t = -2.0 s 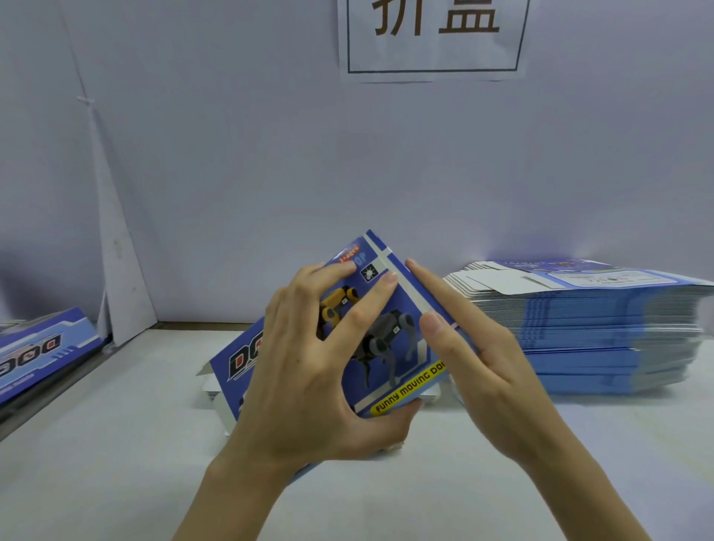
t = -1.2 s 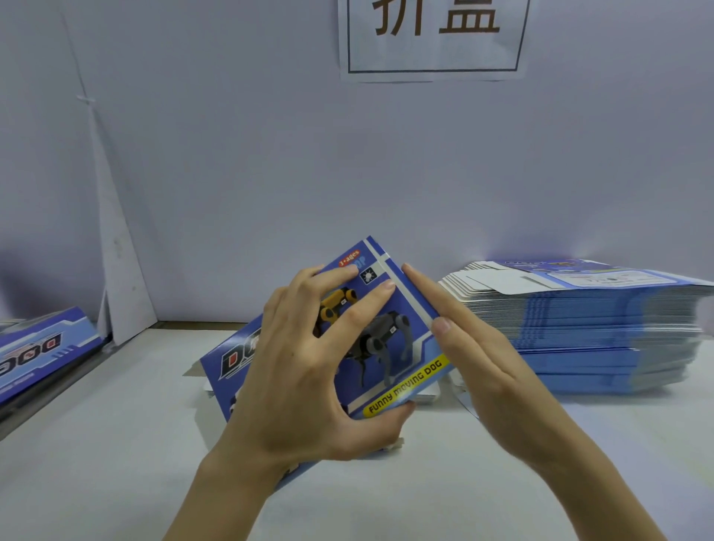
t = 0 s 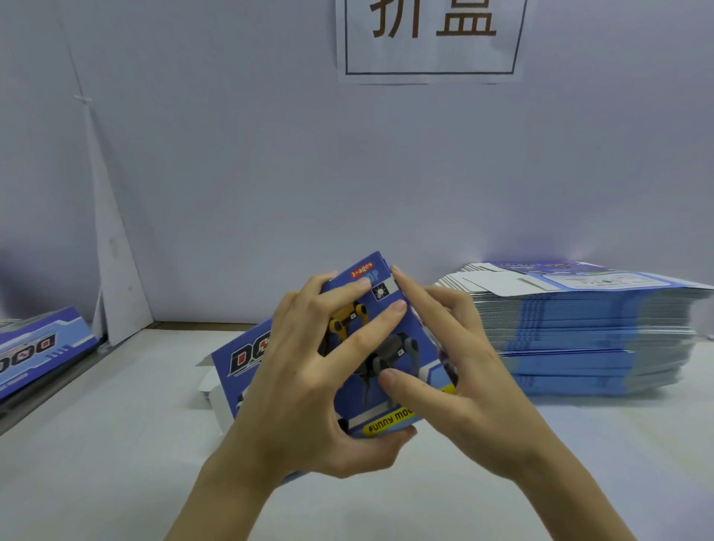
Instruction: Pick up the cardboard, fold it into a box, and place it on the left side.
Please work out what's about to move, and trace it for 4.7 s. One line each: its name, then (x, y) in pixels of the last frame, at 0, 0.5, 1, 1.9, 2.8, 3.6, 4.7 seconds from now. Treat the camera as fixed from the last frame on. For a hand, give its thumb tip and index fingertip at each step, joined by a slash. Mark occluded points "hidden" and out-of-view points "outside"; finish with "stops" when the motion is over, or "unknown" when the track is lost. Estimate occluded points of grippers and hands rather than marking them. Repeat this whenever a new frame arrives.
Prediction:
blue robot dog toy box: (344, 363) (354, 382) (357, 350) (380, 301) (336, 318) (366, 374) (359, 375)
left hand: (414, 419)/(396, 299) (433, 432)/(412, 304) (411, 414)/(376, 278) (361, 329)/(365, 263) (319, 312)/(310, 297) (309, 291)/(324, 316) (289, 295)/(301, 314)
right hand: (388, 379)/(387, 274) (398, 381)/(373, 323) (401, 364)/(420, 259) (388, 329)/(423, 284) (397, 377)/(399, 327) (443, 313)/(425, 325) (407, 333)/(420, 294)

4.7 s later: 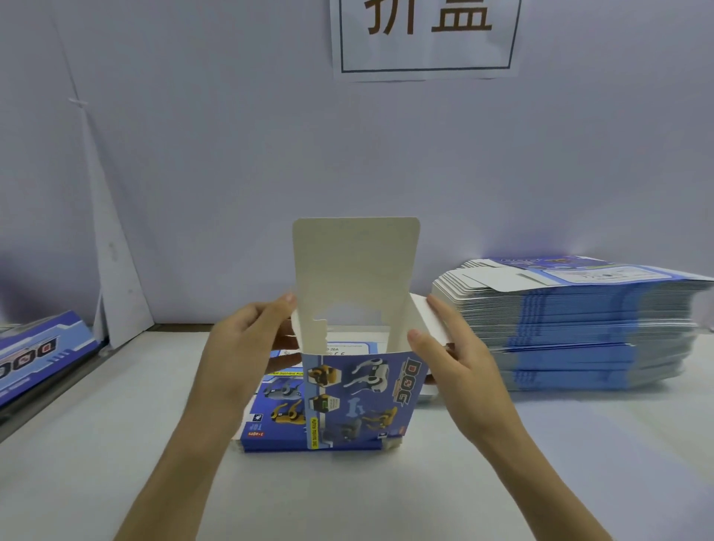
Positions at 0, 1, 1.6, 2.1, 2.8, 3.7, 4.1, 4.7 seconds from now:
blue robot dog toy box: (359, 374) (355, 364) (398, 351) (410, 358) (405, 360) (352, 348) (374, 321) (380, 325)
left hand: (288, 294)/(300, 313) (390, 369)/(315, 285) (415, 434)/(343, 285) (426, 439)/(361, 287) (417, 436)/(354, 286) (382, 349)/(308, 270) (363, 318)/(355, 309) (351, 325)/(360, 323)
right hand: (407, 330)/(419, 291) (417, 308)/(399, 308) (498, 285)/(491, 246) (514, 266)/(489, 263) (498, 277)/(478, 282) (391, 379)/(398, 297) (411, 339)/(416, 283) (415, 330)/(429, 284)

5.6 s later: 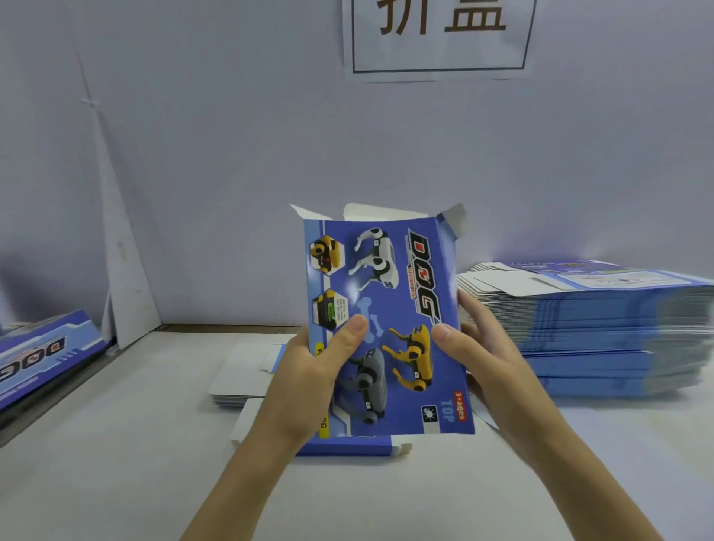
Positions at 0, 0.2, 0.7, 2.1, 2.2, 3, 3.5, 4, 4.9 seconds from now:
blue robot dog toy box: (386, 326) (385, 327) (388, 325) (406, 327) (389, 316) (415, 318) (430, 296) (215, 239) outside
blue robot dog toy box: (318, 435) (318, 435) (318, 435) (318, 435) (318, 435) (318, 435) (318, 435) (318, 435) (323, 404)
left hand: (359, 325)/(369, 326) (356, 326)/(363, 322) (371, 326)/(370, 316) (378, 338)/(356, 289) (410, 345)/(377, 293) (397, 337)/(365, 296) (376, 370)/(376, 328) (194, 279)/(198, 292) (334, 450)/(355, 400)
right hand: (440, 335)/(444, 285) (424, 328)/(443, 283) (443, 331)/(440, 282) (397, 354)/(436, 319) (386, 349)/(410, 315) (433, 329)/(437, 289) (469, 307)/(460, 283) (442, 331)/(431, 315) (406, 369)/(397, 354)

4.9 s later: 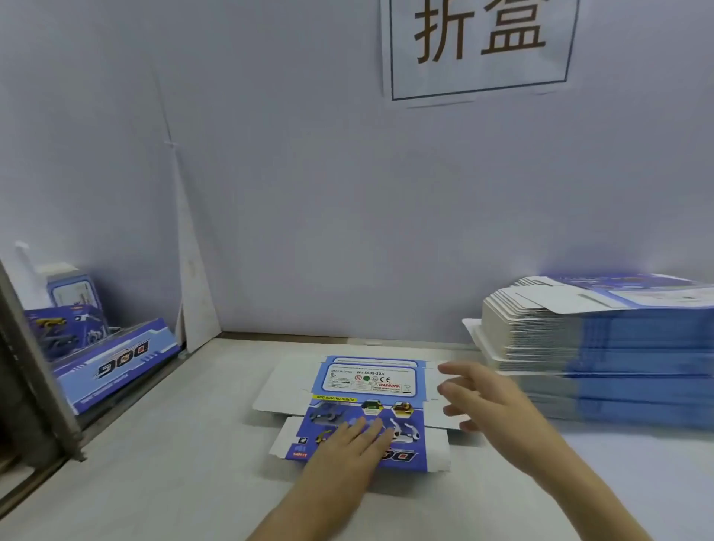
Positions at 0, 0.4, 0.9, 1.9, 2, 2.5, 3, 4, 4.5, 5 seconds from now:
blue robot dog toy box: (363, 413) (365, 426) (421, 318) (428, 353) (424, 358) (430, 363) (429, 361) (427, 356) (438, 378) (430, 379)
left hand: (374, 459)/(394, 411) (357, 464)/(387, 427) (321, 273)/(333, 277) (451, 372)/(457, 338) (420, 351)/(436, 330) (388, 348)/(397, 342) (390, 364)/(390, 355) (388, 356)/(384, 347) (370, 366)/(388, 330) (431, 429)/(398, 301)
right hand: (443, 384)/(434, 369) (461, 366)/(453, 348) (482, 322)/(488, 286) (440, 352)/(447, 295) (456, 339)/(470, 291) (479, 356)/(482, 335) (486, 357)/(480, 337) (486, 348)/(485, 321) (454, 418)/(438, 342) (455, 427)/(433, 340)

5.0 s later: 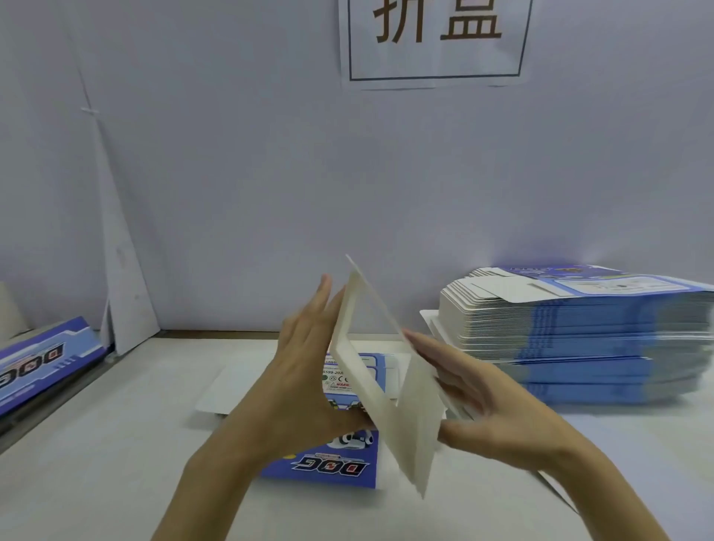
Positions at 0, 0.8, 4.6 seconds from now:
blue robot dog toy box: (390, 374) (437, 364) hidden
left hand: (392, 427)/(357, 291) (386, 383)/(348, 273) unknown
right hand: (416, 422)/(394, 332) (473, 354)/(454, 309) unknown

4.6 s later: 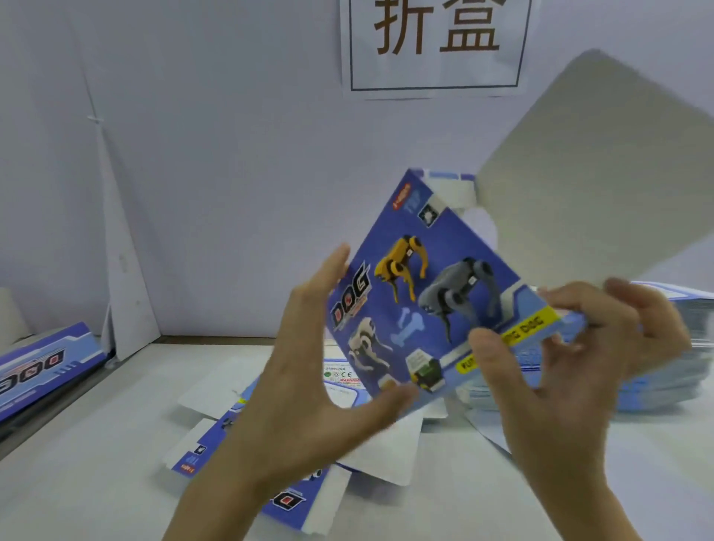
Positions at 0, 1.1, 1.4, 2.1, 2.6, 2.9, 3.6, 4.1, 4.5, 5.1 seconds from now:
blue robot dog toy box: hidden hidden (408, 331) (383, 339) (376, 339) (378, 342) (373, 345) (357, 353) (355, 358) (355, 363)

